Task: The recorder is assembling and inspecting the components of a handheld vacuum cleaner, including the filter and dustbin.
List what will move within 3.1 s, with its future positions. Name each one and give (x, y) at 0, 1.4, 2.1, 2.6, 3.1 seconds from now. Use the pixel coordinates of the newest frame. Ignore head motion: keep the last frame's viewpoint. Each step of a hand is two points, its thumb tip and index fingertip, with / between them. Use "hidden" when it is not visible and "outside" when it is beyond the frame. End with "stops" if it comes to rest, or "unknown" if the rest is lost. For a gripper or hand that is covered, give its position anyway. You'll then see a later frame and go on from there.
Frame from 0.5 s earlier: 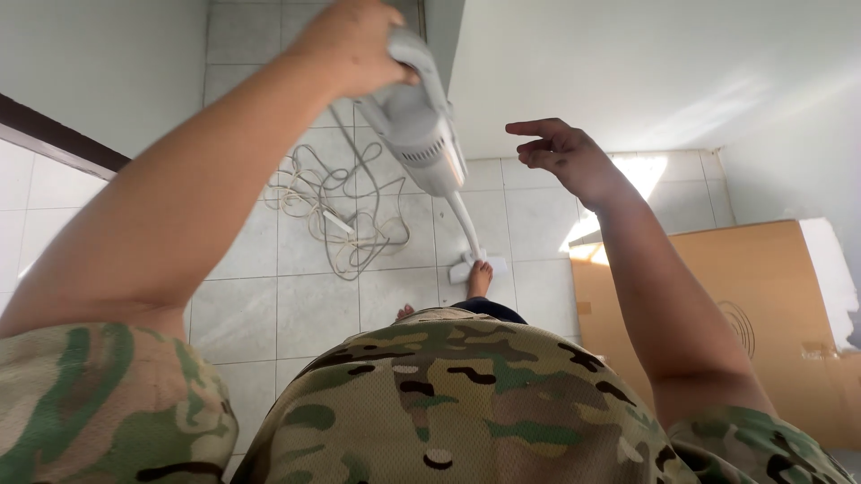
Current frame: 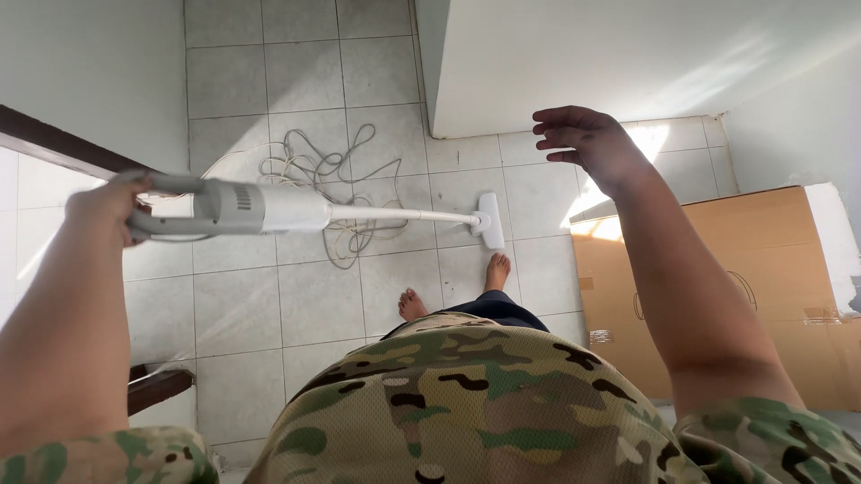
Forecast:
white stick vacuum cleaner: (269, 208) (293, 296) (292, 236) (303, 204) (324, 170)
left hand: (150, 182)/(138, 196) (230, 265)/(220, 235) (269, 174)/(276, 136) (288, 96)/(279, 64) (371, 220)/(322, 149)
right hand: (551, 137)/(538, 119) (357, 274)/(316, 211) (300, 252)/(280, 173) (297, 209)/(310, 136) (314, 167)/(316, 88)

